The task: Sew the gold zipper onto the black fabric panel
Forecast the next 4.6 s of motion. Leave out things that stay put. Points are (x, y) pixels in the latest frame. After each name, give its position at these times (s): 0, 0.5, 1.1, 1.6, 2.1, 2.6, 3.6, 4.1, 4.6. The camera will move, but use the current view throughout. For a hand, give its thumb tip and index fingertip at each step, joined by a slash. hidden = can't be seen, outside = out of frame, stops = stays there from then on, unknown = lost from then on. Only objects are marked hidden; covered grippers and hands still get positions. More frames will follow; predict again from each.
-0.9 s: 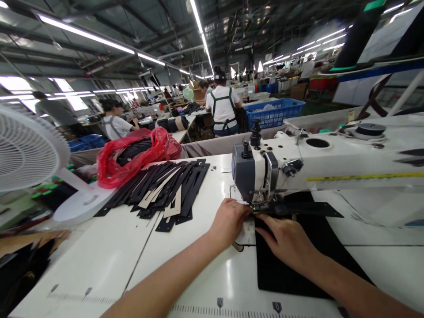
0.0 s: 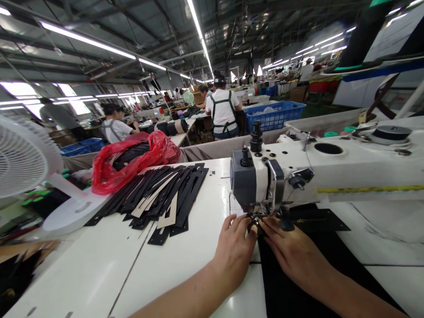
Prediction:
black fabric panel with gold zipper: (306, 259) (309, 261) (306, 255) (305, 257) (295, 260) (277, 281) (304, 273) (300, 272) (303, 268)
left hand: (255, 232)/(259, 227) (256, 231)/(257, 230) (254, 227)/(256, 231) (253, 223)/(254, 229) (253, 252)/(257, 250) (250, 265)/(261, 257) (258, 258)/(269, 256) (255, 249)/(262, 248) (258, 248)/(258, 247)
right hand: (271, 234)/(257, 222) (270, 236)/(258, 223) (268, 230)/(254, 218) (267, 229)/(254, 218) (299, 288)/(289, 257) (326, 315)/(299, 294) unknown

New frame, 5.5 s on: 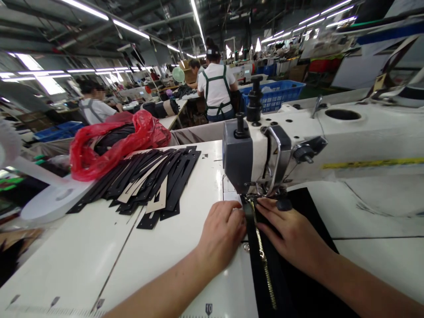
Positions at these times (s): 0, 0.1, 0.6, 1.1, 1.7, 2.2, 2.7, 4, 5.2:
black fabric panel with gold zipper: (290, 252) (290, 251) (291, 253) (293, 250) (293, 243) (291, 238) (297, 248) (288, 236) (282, 217)
left hand: (245, 220)/(249, 216) (244, 220)/(250, 210) (249, 224)/(254, 218) (251, 223)/(256, 216) (247, 248)/(256, 228) (256, 228)/(263, 222) (257, 266)/(264, 254) (260, 255)/(259, 234) (252, 218)/(253, 216)
right hand: (267, 219)/(258, 209) (263, 222)/(252, 209) (264, 222)/(254, 208) (265, 219)/(254, 207) (270, 243)/(258, 222) (269, 235)/(260, 231) unknown

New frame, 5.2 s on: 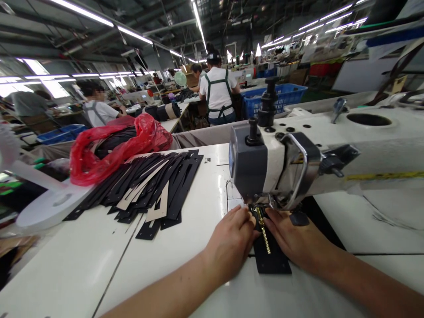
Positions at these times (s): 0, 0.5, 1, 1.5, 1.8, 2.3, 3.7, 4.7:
black fabric panel with gold zipper: (291, 228) (289, 223) (295, 222) (292, 222) (293, 224) (297, 219) (286, 210) (282, 210)
left hand: (259, 230)/(260, 227) (255, 224)/(257, 226) (260, 230)/(262, 230) (261, 233)/(267, 227) (257, 246)/(263, 231) (255, 231)/(256, 233) (254, 227)/(258, 223) (253, 218)/(256, 219)
right hand: (267, 219)/(259, 212) (263, 215)/(257, 209) (271, 209)/(265, 215) (266, 198)/(270, 207) (270, 245)/(263, 221) (271, 232)/(263, 228) (272, 226)/(258, 214) (271, 217)/(261, 216)

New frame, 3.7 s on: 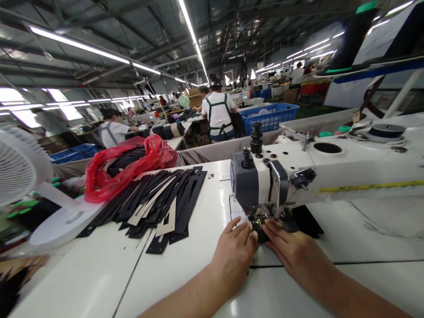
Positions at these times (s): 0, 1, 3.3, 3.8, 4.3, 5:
black fabric panel with gold zipper: (285, 221) (281, 221) (316, 248) (319, 267) (314, 263) (316, 260)
left hand: (257, 238)/(261, 234) (255, 229)/(258, 230) (272, 302)/(290, 297) (333, 313)/(337, 281) (255, 241)/(259, 234) (257, 237)/(259, 234)
right hand: (273, 236)/(260, 226) (271, 227)/(263, 227) unknown

